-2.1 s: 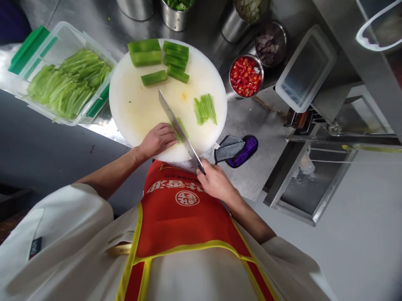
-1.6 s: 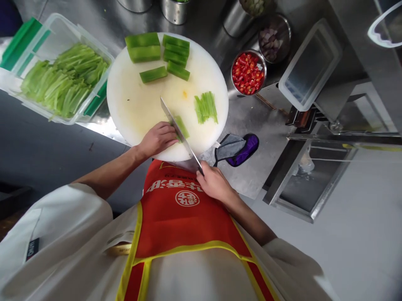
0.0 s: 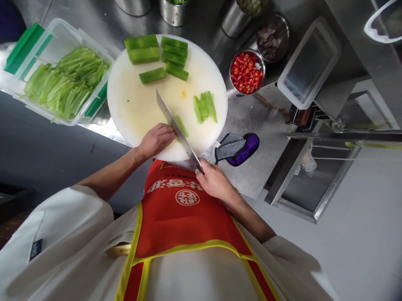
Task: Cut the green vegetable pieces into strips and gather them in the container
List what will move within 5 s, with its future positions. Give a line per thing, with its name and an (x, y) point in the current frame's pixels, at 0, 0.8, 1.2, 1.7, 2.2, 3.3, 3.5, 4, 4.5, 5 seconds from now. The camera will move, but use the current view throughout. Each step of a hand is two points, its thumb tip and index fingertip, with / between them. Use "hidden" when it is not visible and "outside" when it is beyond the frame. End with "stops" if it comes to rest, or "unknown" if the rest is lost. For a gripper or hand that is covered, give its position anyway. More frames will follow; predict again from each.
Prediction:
steel cleaver with black handle: (178, 131) (176, 130) (180, 120) (170, 148) (161, 155) (190, 185) (190, 183) (181, 180) (174, 163) (204, 153)
left hand: (175, 140)/(177, 138) (174, 140)/(178, 138) (170, 137)/(173, 134) (168, 145)/(172, 140) (165, 136)/(168, 132) (173, 133)/(178, 130) (175, 136)/(180, 135) (160, 122)/(161, 124) (145, 122)/(150, 122) (180, 109)/(183, 111)
right hand: (198, 171)/(196, 170) (192, 167)/(189, 164) (200, 179)/(191, 154) (185, 181)/(172, 166) (169, 193)/(161, 177) (177, 233)/(179, 214) (176, 229)/(179, 211) (171, 224)/(176, 199) (176, 207)/(174, 192) (198, 199)/(199, 179)

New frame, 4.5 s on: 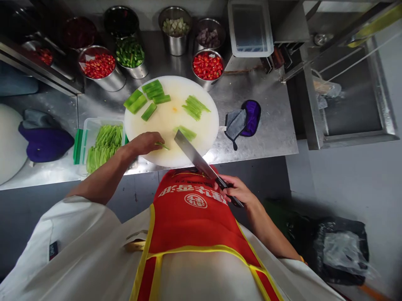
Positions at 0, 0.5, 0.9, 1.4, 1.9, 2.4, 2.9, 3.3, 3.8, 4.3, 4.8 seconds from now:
steel cleaver with black handle: (199, 161) (215, 138) (206, 126) (198, 125) (193, 123) (194, 121) (192, 122) (194, 123) (192, 123) (193, 124) (196, 117)
left hand: (161, 146)/(164, 145) (178, 121)/(181, 121) (182, 124)/(182, 124) (187, 127)/(189, 128) stops
right hand: (223, 194)/(213, 184) (235, 175)/(225, 160) (238, 154)/(221, 141) (219, 141)/(213, 140) (215, 139)/(213, 141) (216, 139)/(215, 142) (214, 140)/(213, 143) (216, 140)/(217, 143) (215, 141)/(214, 144) (215, 142)/(215, 144) (217, 139)/(217, 142)

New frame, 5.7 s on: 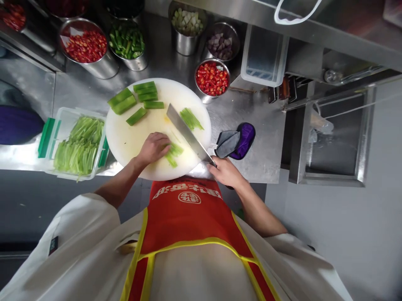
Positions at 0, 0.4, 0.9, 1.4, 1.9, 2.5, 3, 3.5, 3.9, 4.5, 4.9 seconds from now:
steel cleaver with black handle: (190, 137) (187, 144) (192, 141) (191, 138) (190, 150) (190, 151) (188, 154) (187, 154) (188, 155) (185, 155) (181, 152)
left hand: (171, 146)/(172, 144) (169, 150)/(174, 145) (173, 151)/(179, 151) (184, 158)/(183, 153) (176, 166)/(175, 150) (172, 167)/(168, 150) (177, 164)/(170, 145) (181, 159)/(171, 143) (177, 157)/(178, 153) stops
right hand: (207, 164)/(209, 168) (210, 165)/(213, 169) (212, 164)/(215, 169) (211, 164)/(214, 168) (211, 174)/(209, 175) (207, 178)/(205, 178) (206, 180)/(203, 177) (206, 181)/(202, 176) (208, 182)/(205, 179) (205, 180)/(203, 179) (202, 179)/(202, 178)

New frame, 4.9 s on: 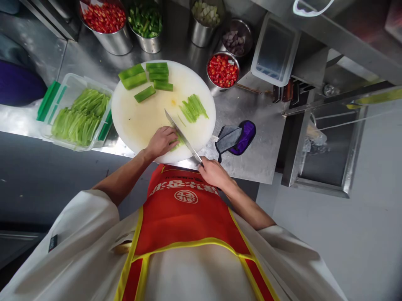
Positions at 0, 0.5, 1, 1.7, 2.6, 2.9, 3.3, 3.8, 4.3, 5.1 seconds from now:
steel cleaver with black handle: (183, 137) (183, 136) (181, 136) (182, 140) (179, 139) (184, 134) (182, 141) (175, 141) stops
left hand: (179, 142)/(178, 141) (178, 143)/(178, 141) (177, 143)/(179, 142) (176, 142)/(177, 142) (174, 140)/(176, 143) (174, 140)/(175, 142) (165, 146)/(169, 145) (168, 148)/(173, 148) stops
right hand: (202, 165)/(201, 166) (200, 163)/(199, 164) (198, 164)/(197, 165) (199, 168)/(198, 169) (197, 166)/(196, 168) (198, 164)/(197, 167) (199, 172)/(199, 176) (192, 172)/(192, 173) (189, 171)/(189, 171) (187, 173)/(187, 172)

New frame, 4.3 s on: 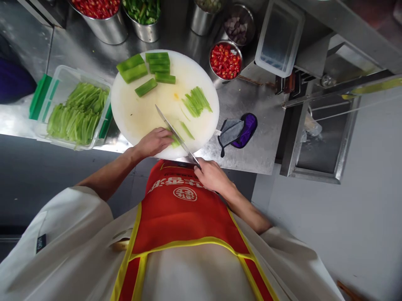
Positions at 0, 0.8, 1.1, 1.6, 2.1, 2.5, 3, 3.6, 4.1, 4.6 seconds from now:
steel cleaver with black handle: (177, 136) (177, 139) (176, 139) (177, 138) (174, 137) (174, 138) (179, 126) (197, 112) (199, 129) (184, 135)
bunch of green vegetable strips: (197, 101) (197, 101) (197, 101) (197, 101) (197, 101) (197, 101) (197, 101) (197, 101) (195, 109) (189, 109)
green vegetable slices: (175, 140) (176, 140) (175, 140) (175, 139) (175, 135) (175, 136) (181, 124) (192, 104) (193, 118) (191, 119)
left hand: (172, 144)/(176, 143) (171, 144)/(176, 143) (171, 144)/(175, 144) (170, 144)/(174, 144) (170, 144)/(172, 144) (169, 143)/(171, 145) (172, 143)/(174, 143) (185, 105)/(184, 97) (204, 120)/(207, 104) (199, 118)/(204, 101)
right hand: (195, 166)/(194, 166) (194, 168)/(193, 167) (194, 169)/(193, 169) (195, 168)/(195, 169) (190, 166)/(189, 167) (192, 166)/(191, 167) (195, 155)/(198, 158) (212, 151)/(201, 132) (207, 156)/(195, 143) (211, 164)/(195, 156)

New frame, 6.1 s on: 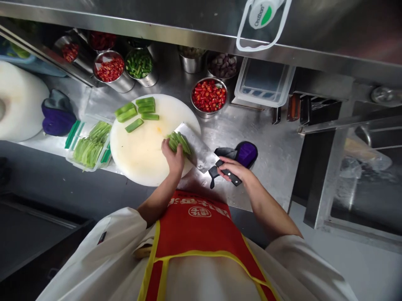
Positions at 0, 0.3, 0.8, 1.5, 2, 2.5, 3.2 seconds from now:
steel cleaver with black handle: (199, 151) (185, 169) (122, 166) (90, 149) (86, 156) (105, 164) (117, 169)
bunch of green vegetable strips: (178, 144) (173, 146) (117, 141) (100, 129) (110, 130) (111, 134) hidden
left hand: (176, 144)/(167, 137) (179, 149)/(169, 141) (126, 145)/(120, 136) (111, 133)/(108, 125) (108, 130)/(108, 128) (104, 137)/(105, 136) (94, 131)/(98, 131)
right hand: (218, 169)/(215, 163) (199, 189)/(198, 182) (137, 184)/(143, 177) (101, 161)/(107, 161) (103, 173)/(113, 168) (126, 197)/(131, 187) (133, 204)/(141, 192)

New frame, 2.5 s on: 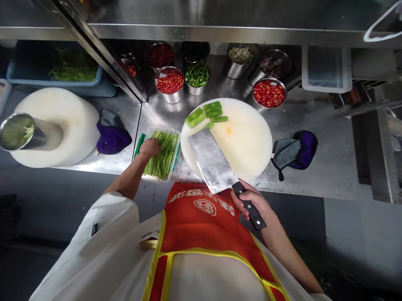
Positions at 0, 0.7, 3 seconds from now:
steel cleaver with black handle: (214, 164) (223, 168) (345, 149)
clear plastic container with green latches: (160, 154) (160, 153) outside
left hand: (159, 147)/(157, 147) (153, 142)/(153, 142) (365, 183)/(355, 175)
right hand: (239, 196)/(231, 187) (243, 204)/(236, 192) outside

